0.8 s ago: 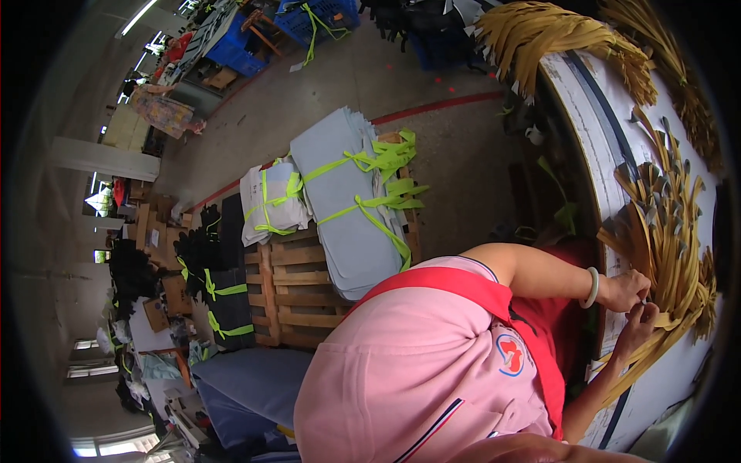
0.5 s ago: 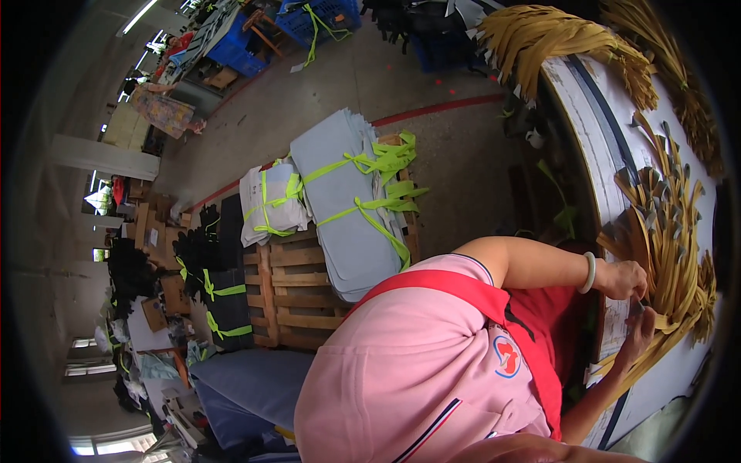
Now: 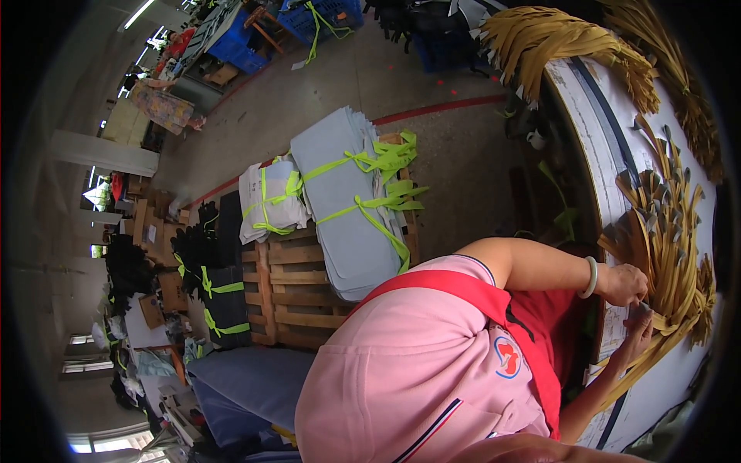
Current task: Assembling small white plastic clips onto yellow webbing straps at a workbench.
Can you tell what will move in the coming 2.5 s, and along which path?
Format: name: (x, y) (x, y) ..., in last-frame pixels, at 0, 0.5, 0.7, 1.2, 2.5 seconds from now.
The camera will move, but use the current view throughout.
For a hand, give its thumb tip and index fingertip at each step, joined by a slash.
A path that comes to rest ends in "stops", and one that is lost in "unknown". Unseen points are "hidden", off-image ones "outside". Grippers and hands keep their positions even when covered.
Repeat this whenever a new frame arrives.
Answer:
yellow webbing strap with grey end: (639, 307) (651, 297) (645, 214) hidden hidden
left hand: (633, 305)/(634, 301) (645, 285)/(644, 282) (648, 177)/(649, 179) (458, 280)/(460, 287) (442, 284)/(443, 281)
right hand: (647, 313)/(641, 310) (653, 313)/(647, 313) (656, 319)/(651, 318) (603, 295)/(599, 300) (530, 274)/(532, 275)

